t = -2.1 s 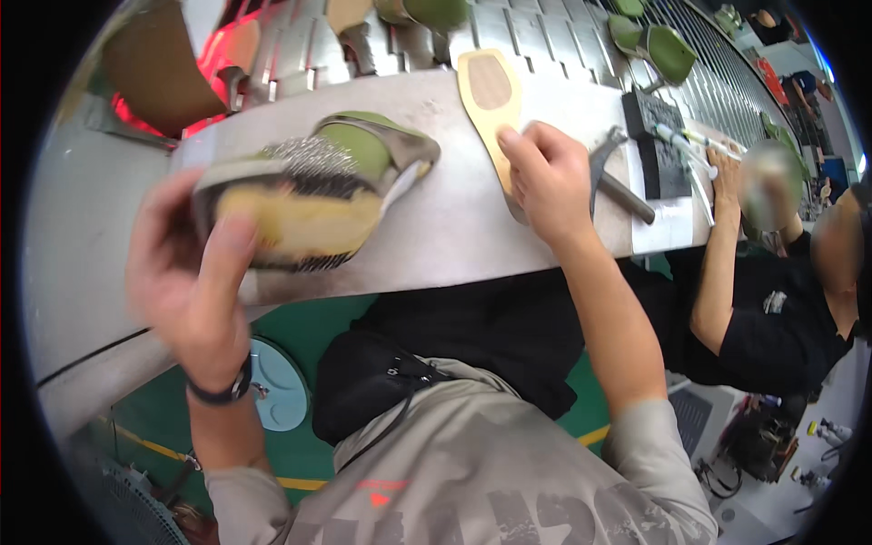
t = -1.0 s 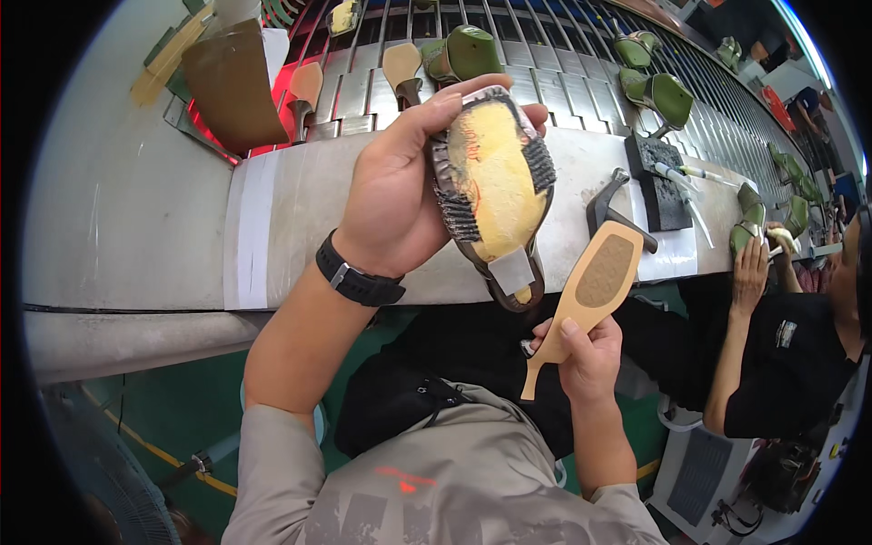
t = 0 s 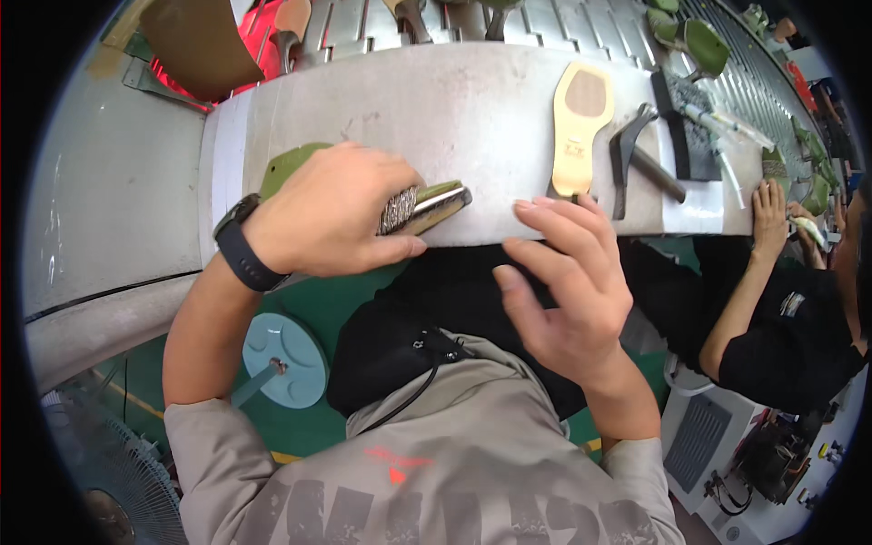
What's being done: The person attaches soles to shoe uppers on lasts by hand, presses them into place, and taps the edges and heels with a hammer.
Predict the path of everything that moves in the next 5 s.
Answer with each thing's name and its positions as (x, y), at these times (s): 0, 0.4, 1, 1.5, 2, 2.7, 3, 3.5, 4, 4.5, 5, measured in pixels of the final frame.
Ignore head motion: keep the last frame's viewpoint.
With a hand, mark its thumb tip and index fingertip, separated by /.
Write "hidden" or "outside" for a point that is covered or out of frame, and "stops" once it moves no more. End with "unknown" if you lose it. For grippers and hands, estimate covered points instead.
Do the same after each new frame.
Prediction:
silver shoe upper on green last: (388, 204) (384, 214) (395, 210) (399, 209) (402, 212) (412, 212) (410, 211) (406, 213) (404, 220) (409, 221) (408, 197)
left hand: (401, 237)/(411, 190) (396, 240)/(406, 186) (397, 241)/(421, 173) (399, 239)/(440, 168) (402, 236)/(421, 188) (404, 238)/(429, 180) (403, 242)/(435, 173) (411, 237)/(437, 176) (409, 229)/(428, 191) (414, 236)/(428, 194) (405, 227)/(429, 157)
right hand: (516, 265)/(520, 238) (449, 216)/(431, 183) (451, 215)/(432, 184) (458, 220)/(444, 184) (466, 206)/(443, 192) (484, 216)/(465, 204) (474, 234)/(479, 216) (436, 215)/(440, 217) (428, 222)/(435, 218) (437, 221)/(444, 220) (502, 223)/(521, 219)

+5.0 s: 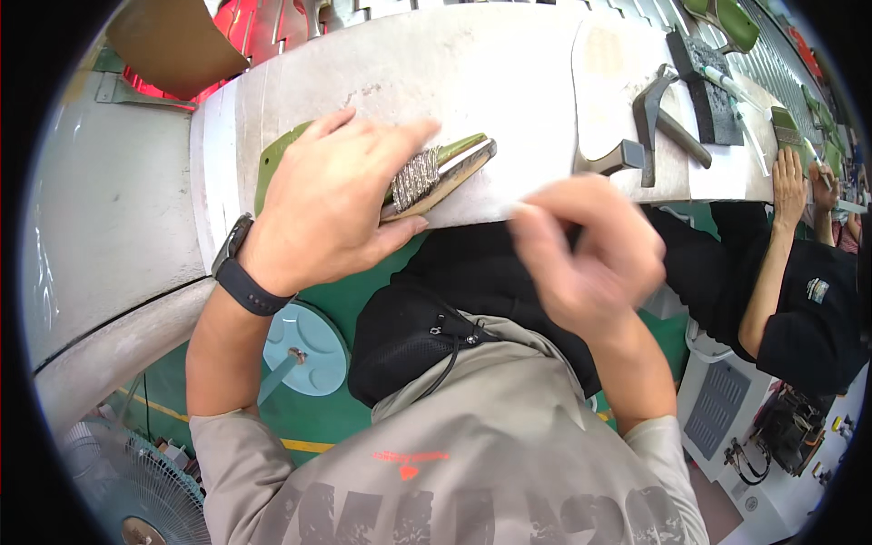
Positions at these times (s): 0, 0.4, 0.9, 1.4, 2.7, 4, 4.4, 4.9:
silver shoe upper on green last: (409, 177) (368, 23) (367, 61) (555, 150) (442, 178) (551, 27) (435, 115) (408, 179)
tan sole with silver high heel: (604, 98) (604, 98) (609, 165) (620, 299) (579, 244) (655, 114) (547, 263) (361, 323)
left hand: (409, 211)/(428, 130) (369, 15)/outside outside (576, 91)/outside (616, 254)/(603, 21) (635, 19)/outside (376, 148)/(530, 30) (289, 153)/(279, 134)
right hand: (521, 200)/(543, 194) (579, 102)/(578, 94) (673, 246)/(641, 226) (591, 310)/(561, 297) (598, 247)/(539, 259) (627, 65)/(584, 48) (578, 263)/(560, 272) (427, 318)/(452, 311)

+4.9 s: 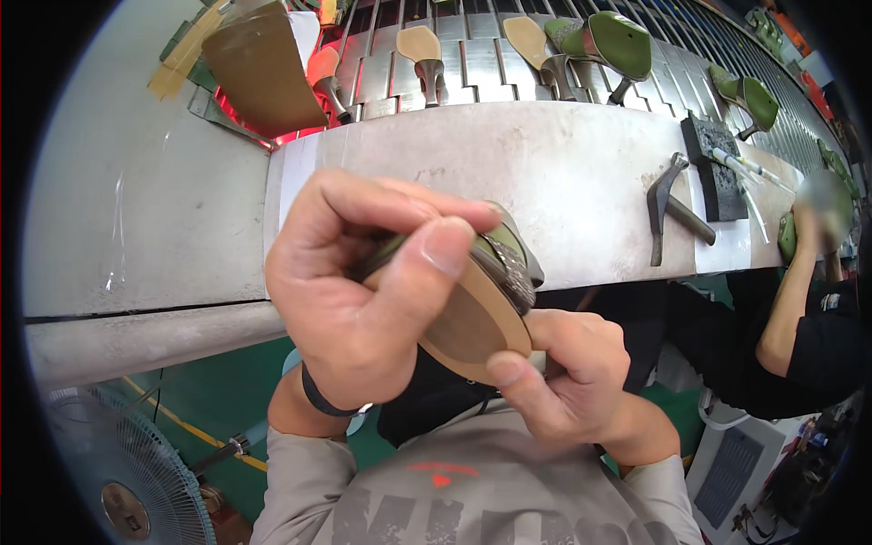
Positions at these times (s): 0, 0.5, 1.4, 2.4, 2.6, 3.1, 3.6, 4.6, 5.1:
silver shoe upper on green last: (501, 256) (510, 198) (519, 194) (461, 155) (489, 190) (480, 186) (476, 182) (467, 158) (522, 205)
tan sole with silver high heel: (470, 327) (498, 268) (518, 257) (602, 206) (505, 239) (509, 243) (506, 239) (390, 217) (560, 199)
left hand: (444, 232)/(425, 214) (470, 269)/(462, 222) (500, 246)/(501, 226) (569, 202)/(599, 146) (473, 232)/(467, 197) (473, 247)/(469, 236) (477, 239)/(469, 232) (480, 232)/(476, 211) (513, 106)/(513, 88)
right hand: (487, 347)/(503, 346) (527, 265)/(539, 253) (534, 248)/(540, 229) (499, 267)/(503, 262) (579, 255)/(597, 233) (541, 230)/(537, 186) (531, 227)/(538, 192) (495, 211)/(534, 185) (588, 201)/(566, 208)

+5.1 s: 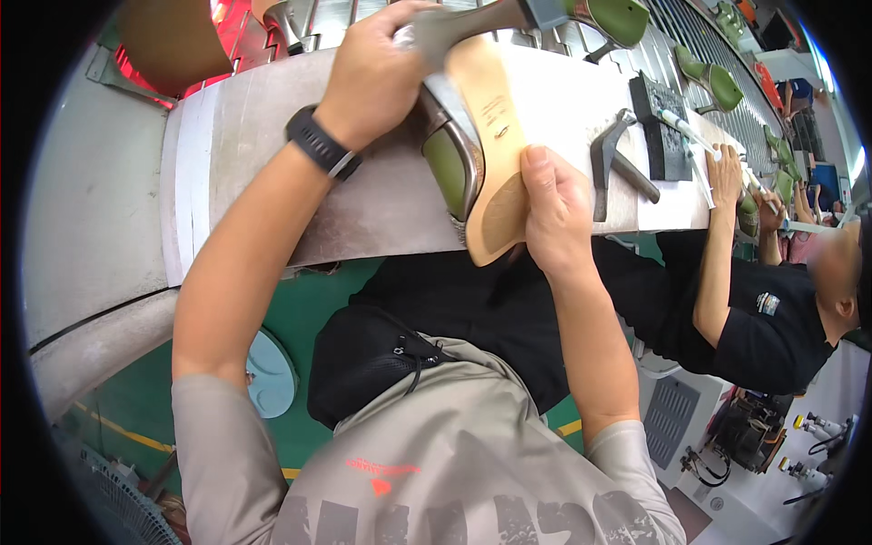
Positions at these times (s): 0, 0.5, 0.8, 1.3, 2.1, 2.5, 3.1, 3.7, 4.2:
silver shoe upper on green last: (447, 150) (465, 162) (441, 172) (443, 172) (445, 169) (477, 179) (462, 185) (476, 185) (480, 183)
tan sole with silver high heel: (493, 143) (524, 151) (492, 173) (486, 180) (481, 179) (443, 189) (516, 186) (524, 183) (529, 185)
left hand: (445, 37)/(447, 20) (492, 39)/(489, 40) (501, 75)/(503, 59) (476, 26)/(511, 92) (487, 37)/(512, 91) (449, 43)/(473, 63) (516, 42)/(526, 80) (549, 64)/(528, 84) (550, 63)/(529, 84)
right hand: (527, 147)/(498, 154) (497, 202)/(520, 140) (506, 199)/(536, 129) (514, 162)/(521, 111) (527, 191)/(509, 108) (507, 110)/(505, 84) (549, 101)/(562, 142) (519, 121)/(511, 121) (506, 137)/(507, 122)

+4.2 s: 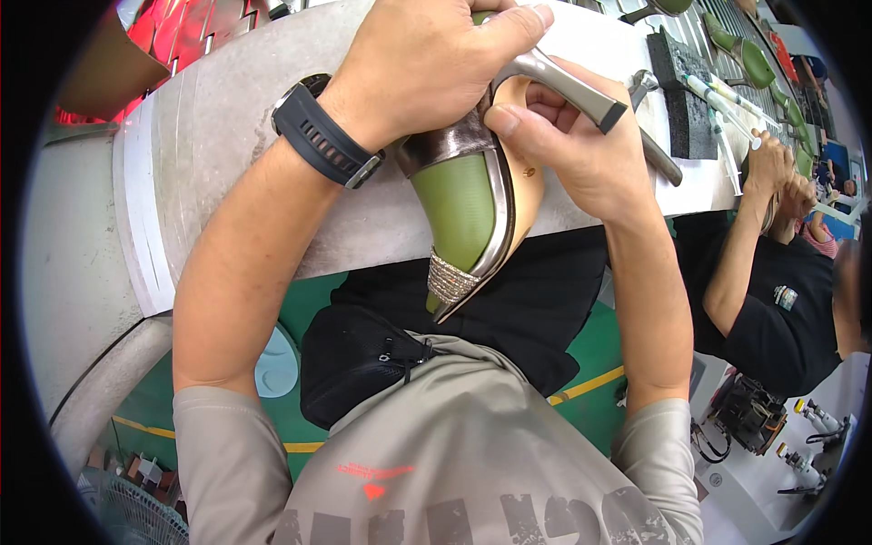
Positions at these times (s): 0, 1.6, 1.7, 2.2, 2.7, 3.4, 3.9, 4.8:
silver shoe upper on green last: (456, 177) (443, 138) (452, 144) (471, 119) (480, 135) (500, 124) (513, 121) (521, 122)
tan sole with silver high heel: (522, 177) (435, 218) (442, 228) (463, 189) (476, 248) (493, 234) (510, 241) (516, 242)
dark cobbler's hammer: (650, 140) (650, 140) (650, 140) (650, 140) (650, 140) (635, 192) (603, 244) (572, 270)
left hand: (549, 11)/(520, 38) (440, 207)/(436, 138) (445, 214)/(449, 154) (436, 211)/(475, 119) (444, 212)/(487, 138) (478, 170)/(506, 57) (474, 180)/(517, 60) (492, 205)/(520, 69)
right hand: (488, 114)/(492, 90) (475, 186)/(468, 113) (487, 191)/(462, 120) (484, 172)/(493, 78) (493, 170)/(497, 74) (627, 154)/(635, 122) (544, 229)/(586, 181) (508, 255)/(544, 201)

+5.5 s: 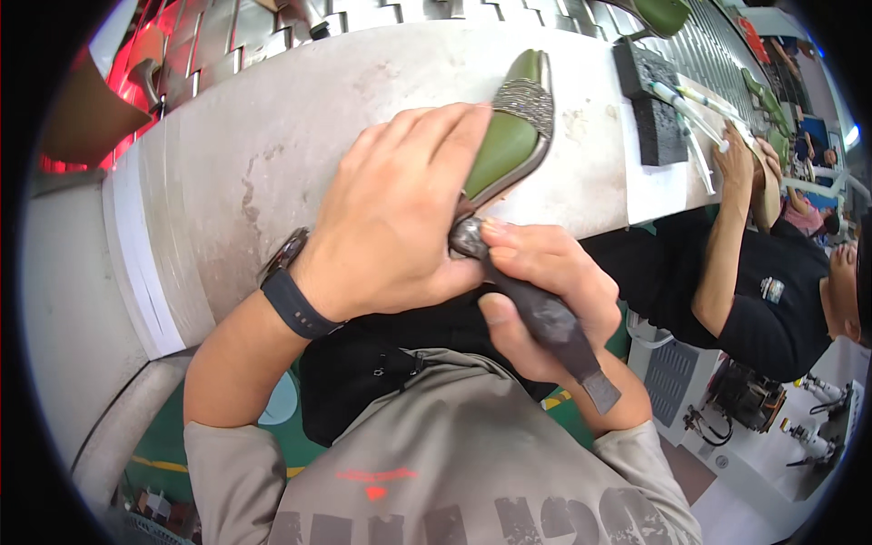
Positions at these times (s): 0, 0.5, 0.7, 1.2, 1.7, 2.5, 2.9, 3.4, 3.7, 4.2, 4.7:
silver shoe upper on green last: (493, 157) (496, 160) (500, 165) (505, 160) (526, 116) (426, 244) (392, 214) (382, 212) (387, 209) (387, 209) (388, 216)
tan sole with silver high heel: (525, 174) (481, 281) (494, 284) (521, 178) (599, 127) (572, 367) (449, 197) (437, 194) (440, 190) (430, 188) (438, 186)
dark cobbler's hammer: (538, 311) (707, 214) (664, 173) (656, 59) (658, 187) (794, 444) (570, 376) (584, 347) (565, 396) (580, 328) (584, 190)
left hand: (469, 230)/(487, 104) (517, 197)/(506, 65) (508, 184)/(509, 64) (497, 193)/(511, 61) (600, 202)/outside (560, 300)/(681, 265) (478, 293)/(451, 253) (451, 273)/(457, 267) (455, 269)/(459, 259) (450, 279)/(455, 268) (462, 293)/(463, 283)
right hand: (488, 285)/(503, 248) (679, 212)/(670, 157) (601, 183)/(594, 153) (597, 79)/(577, 64) (600, 145)/(588, 129) (754, 458)/(751, 325) (513, 356)/(518, 327) (529, 354)/(541, 292) (509, 387)/(515, 347) (535, 337)/(548, 291) (542, 223)/(529, 205)

